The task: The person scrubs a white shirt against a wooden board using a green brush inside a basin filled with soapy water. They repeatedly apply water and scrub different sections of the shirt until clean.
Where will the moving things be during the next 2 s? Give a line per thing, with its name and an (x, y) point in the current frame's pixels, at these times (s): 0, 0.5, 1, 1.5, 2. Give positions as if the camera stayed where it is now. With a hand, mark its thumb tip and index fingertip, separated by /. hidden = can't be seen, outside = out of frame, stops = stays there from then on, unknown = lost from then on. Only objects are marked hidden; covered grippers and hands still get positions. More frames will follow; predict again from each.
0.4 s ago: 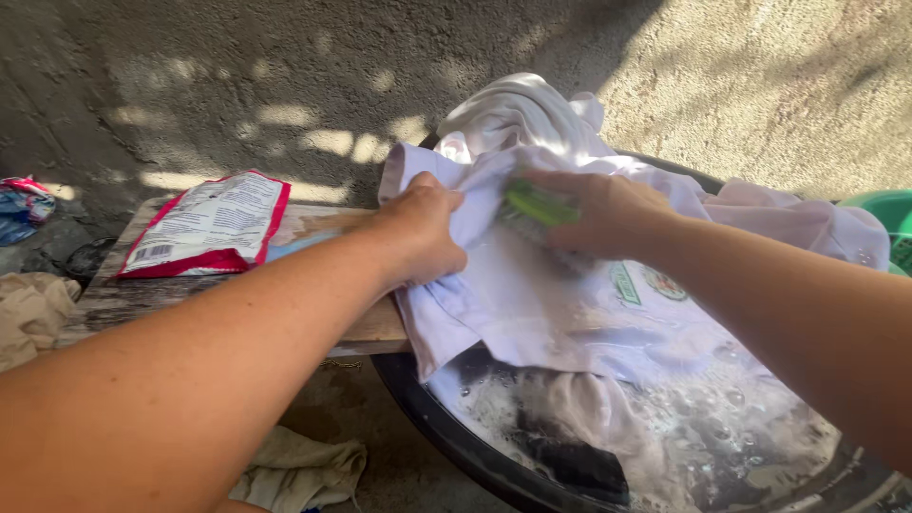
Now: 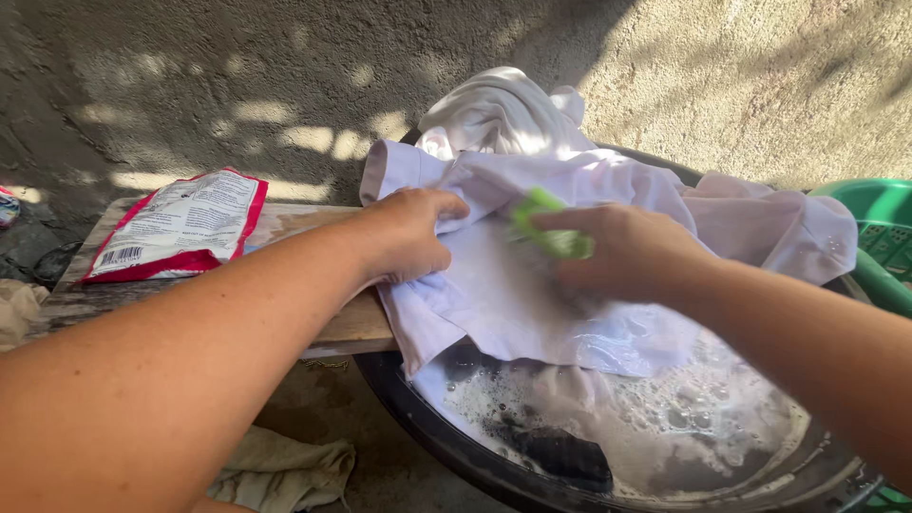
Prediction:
green scrub brush: (550, 228) (653, 270) (643, 252) (644, 240) (690, 273)
left hand: (441, 263)/(461, 212) (432, 268)/(450, 217) (414, 268)/(446, 229) (407, 276)/(437, 242) (399, 278)/(432, 247)
right hand: (553, 274)/(535, 227) (635, 321)/(629, 262) (629, 289)/(617, 244) (624, 275)/(619, 232) (667, 318)/(654, 257)

